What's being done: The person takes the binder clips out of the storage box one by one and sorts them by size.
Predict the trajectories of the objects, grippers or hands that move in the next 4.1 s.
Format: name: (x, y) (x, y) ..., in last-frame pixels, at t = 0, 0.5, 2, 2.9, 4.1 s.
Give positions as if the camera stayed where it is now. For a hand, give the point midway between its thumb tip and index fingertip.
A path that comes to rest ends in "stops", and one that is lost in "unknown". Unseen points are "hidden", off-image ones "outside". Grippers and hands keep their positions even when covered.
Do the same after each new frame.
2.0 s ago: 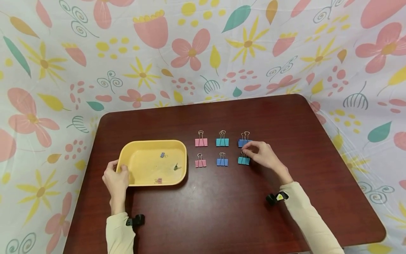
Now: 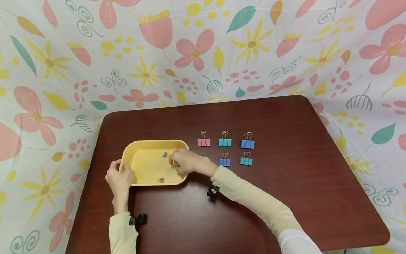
small teal binder clip: hidden hidden (176, 164) (203, 170) (205, 179)
right hand: (181, 167) (187, 167) (181, 163) (211, 167) (212, 175)

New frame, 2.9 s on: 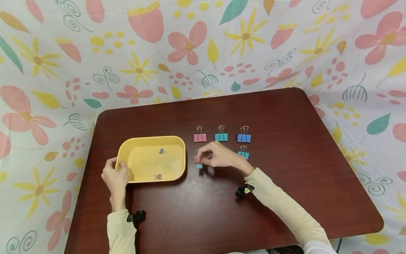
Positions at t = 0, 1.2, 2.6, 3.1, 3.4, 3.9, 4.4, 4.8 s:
small teal binder clip: (199, 166) (202, 175) hidden hidden hidden hidden (202, 175) (202, 175)
small blue binder clip: (162, 151) (162, 151) (162, 151) (162, 152) (161, 153) (159, 156) (167, 152) (182, 151)
right hand: (207, 163) (209, 171) (168, 147) (168, 153) (167, 152) (167, 155) (174, 152) (187, 147)

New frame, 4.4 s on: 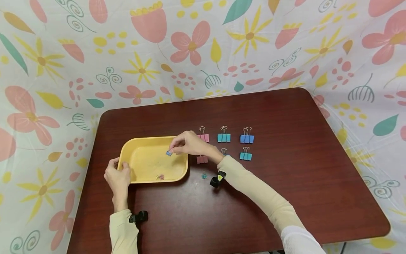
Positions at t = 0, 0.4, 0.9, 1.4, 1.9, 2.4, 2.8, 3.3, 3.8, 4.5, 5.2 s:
small blue binder clip: (169, 153) (184, 151) (203, 154) (217, 165) (223, 174) stops
right hand: (176, 153) (189, 148) (208, 151) (222, 162) (228, 171) (230, 174) (227, 164) (202, 150) (172, 155) (158, 177) (166, 178)

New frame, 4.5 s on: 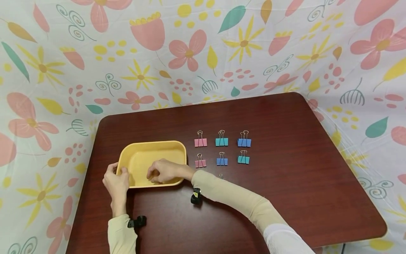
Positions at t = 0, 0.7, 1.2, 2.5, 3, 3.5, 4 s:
small pink binder clip: hidden hidden (158, 173) (199, 155) (222, 157) (241, 166) (246, 176)
right hand: (156, 180) (164, 182) (162, 173) (208, 155) (229, 154) (248, 163) (252, 173)

